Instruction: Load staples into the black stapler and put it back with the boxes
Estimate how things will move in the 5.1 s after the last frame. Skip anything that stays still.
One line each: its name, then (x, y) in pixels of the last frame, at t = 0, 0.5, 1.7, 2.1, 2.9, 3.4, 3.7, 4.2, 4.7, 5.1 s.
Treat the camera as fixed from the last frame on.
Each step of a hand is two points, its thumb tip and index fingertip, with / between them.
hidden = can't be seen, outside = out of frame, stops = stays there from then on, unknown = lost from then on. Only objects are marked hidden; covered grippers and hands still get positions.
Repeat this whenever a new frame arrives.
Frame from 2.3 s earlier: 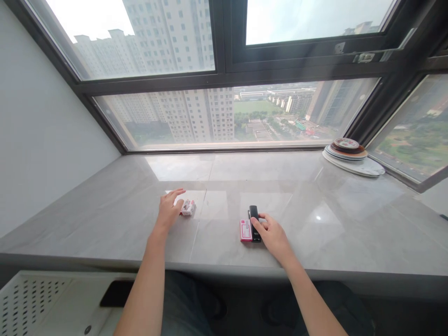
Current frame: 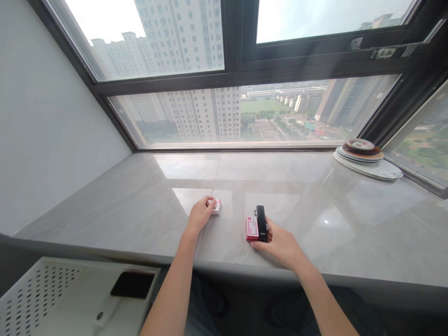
black stapler: (261, 223) (260, 222) (338, 217) stops
pink staple box: (252, 226) (251, 228) (330, 221) stops
pink staple box: (252, 237) (251, 238) (327, 226) stops
pink staple box: (252, 241) (251, 242) (325, 230) stops
small white patterned box: (215, 206) (250, 212) (319, 206) stops
left hand: (215, 200)/(215, 202) (244, 208)/(247, 209) (312, 205)/(303, 199) (248, 222)/(251, 215) (241, 231)/(240, 213) stops
right hand: (255, 244)/(258, 218) (255, 242)/(255, 222) (342, 235)/(349, 213) (274, 228)/(270, 215) (257, 230)/(256, 213) stops

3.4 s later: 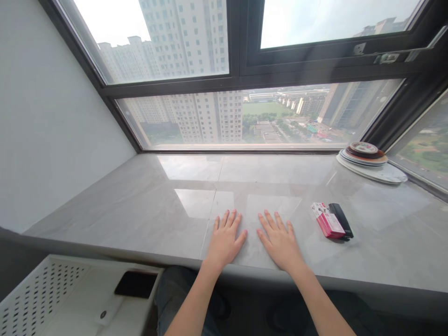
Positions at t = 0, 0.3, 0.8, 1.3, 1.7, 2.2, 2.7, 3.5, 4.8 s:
black stapler: (341, 220) (341, 220) (341, 220) (341, 220) (341, 220) (341, 220) (339, 219) (264, 216) (267, 221)
pink staple box: (333, 224) (333, 224) (333, 224) (333, 224) (333, 224) (333, 224) (331, 223) (243, 214) (207, 221)
pink staple box: (330, 231) (330, 231) (330, 231) (330, 231) (330, 231) (330, 231) (328, 230) hidden (219, 204)
pink staple box: (328, 234) (328, 234) (328, 234) (328, 234) (328, 234) (328, 234) (326, 234) hidden (243, 218)
small white patterned box: (319, 209) (319, 209) (319, 209) (319, 209) (319, 209) (319, 209) (319, 209) (244, 203) (244, 199)

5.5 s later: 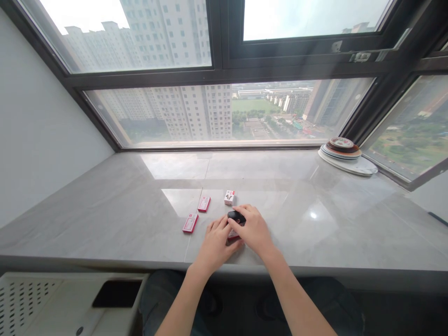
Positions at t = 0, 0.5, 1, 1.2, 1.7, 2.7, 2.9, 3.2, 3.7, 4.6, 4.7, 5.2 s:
black stapler: (237, 217) (251, 215) (253, 215) (253, 215) (253, 215) (253, 215) (253, 215) (253, 215) (254, 215) (238, 213) (238, 213) (246, 215)
pink staple box: (233, 233) (235, 230) (237, 231) (239, 230) (235, 230) (230, 232) (240, 231) (238, 230) (241, 229) (205, 229) (201, 225) hidden
strip of silver staples: hidden hidden hidden hidden (243, 218) (230, 232) (230, 232) hidden hidden hidden hidden hidden
left hand: (242, 239)/(242, 220) (236, 239)/(236, 219) (232, 239)/(233, 229) (232, 239)/(231, 230) (232, 237)/(234, 224) (227, 238)/(230, 217) (222, 231)/(223, 225) (227, 228)/(227, 237) (238, 228)/(239, 219) (210, 227)/(208, 225) (204, 223)/(200, 223) (220, 215)/(214, 196)
right hand: (235, 219)/(233, 209) (276, 201)/(267, 204) (248, 225)/(248, 235) (247, 225)/(250, 234) (243, 222)/(245, 219) (235, 234)/(233, 236) (254, 226)/(255, 231) (250, 230)/(252, 238) (278, 217)/(279, 204) (238, 215)/(242, 211) (238, 215)/(242, 211) (245, 211)/(246, 200)

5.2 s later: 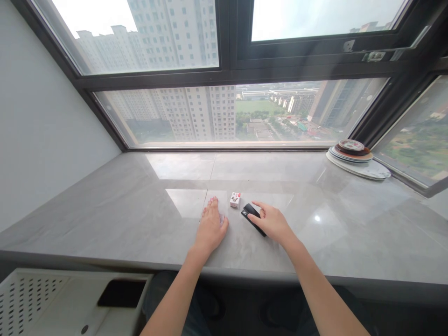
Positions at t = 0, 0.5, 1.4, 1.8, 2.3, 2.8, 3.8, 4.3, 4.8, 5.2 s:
black stapler: (253, 218) (255, 225) (191, 205) stops
small white patterned box: (235, 199) (237, 207) (185, 198) stops
left hand: (226, 218)/(220, 198) (240, 219)/(244, 209) (184, 205)/(190, 198) (175, 205)/(181, 197) (245, 233)/(245, 215) (243, 233)/(244, 216) (242, 232)/(244, 217) (242, 232)/(244, 217) (239, 232)/(243, 217) (235, 238)/(240, 242)
right hand: (252, 215)/(253, 203) (257, 225)/(256, 215) (190, 209)/(191, 209) (219, 217)/(220, 202) (259, 233)/(259, 215) (259, 233)/(259, 216) (259, 233)/(259, 215) (259, 233)/(259, 215) (226, 213)/(227, 199) (186, 208)/(197, 192)

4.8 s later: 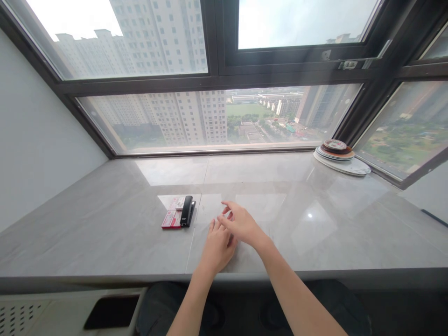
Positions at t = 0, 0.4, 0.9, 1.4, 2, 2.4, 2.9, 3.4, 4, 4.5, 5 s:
black stapler: (187, 211) (188, 211) (231, 211) (243, 210) (251, 210) (251, 210) (251, 210) (251, 210) (251, 210) (251, 210) (254, 217)
pink staple box: (176, 219) (176, 219) (176, 219) (176, 219) (176, 219) (207, 227) (252, 231) (244, 232) (255, 230) (248, 236) (248, 236)
strip of silver staples: hidden hidden hidden hidden hidden hidden hidden (244, 228) (261, 229) (253, 235) (240, 221)
left hand: (235, 234)/(239, 219) (232, 241)/(237, 245) (227, 228)/(230, 219) (235, 230)/(235, 215) (207, 223)/(200, 212) (206, 233)/(210, 225) (243, 240)/(244, 228) (240, 239)/(243, 221) (240, 237)/(240, 220) (232, 227)/(233, 222) (239, 228)/(238, 221)
right hand: (222, 216)/(223, 202) (181, 215)/(191, 197) (236, 213)/(224, 204) (251, 193)/(249, 193) (287, 217)/(286, 212) (266, 224)/(261, 224) (259, 228)/(264, 238) (248, 229)/(247, 231) (267, 229)/(265, 224) (255, 238)/(251, 230) (247, 220)/(244, 218)

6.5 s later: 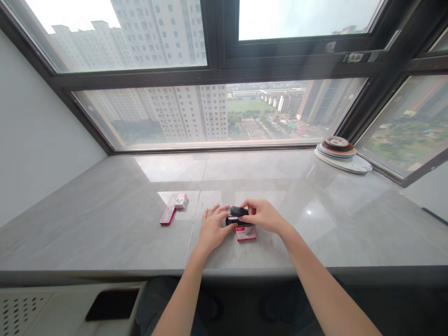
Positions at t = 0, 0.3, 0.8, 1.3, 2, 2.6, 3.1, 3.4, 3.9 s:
black stapler: (239, 216) (243, 213) (254, 218) (247, 222) stops
pink staple box: (167, 216) (167, 216) (167, 216) (167, 216) (220, 228) (238, 230) (238, 230) (238, 230) hidden
pink staple box: (172, 201) (172, 201) (172, 201) (172, 201) (172, 201) (172, 201) (169, 220) (208, 226) (240, 228)
pink staple box: (246, 233) (246, 233) (233, 232) (240, 237) (240, 237) (240, 237) (240, 237) (240, 237) hidden
left hand: (236, 225)/(236, 216) (225, 220)/(234, 209) (233, 241)/(238, 215) (220, 219)/(218, 207) (221, 238)/(222, 221) (206, 200)/(212, 191) (166, 231)/(174, 212) (206, 237)/(212, 216) (247, 245)/(244, 214)
right hand: (243, 219)/(242, 214) (247, 216)/(248, 213) (256, 217)/(254, 212) (250, 223)/(248, 218) (249, 223)/(249, 215) (250, 224)/(248, 219) stops

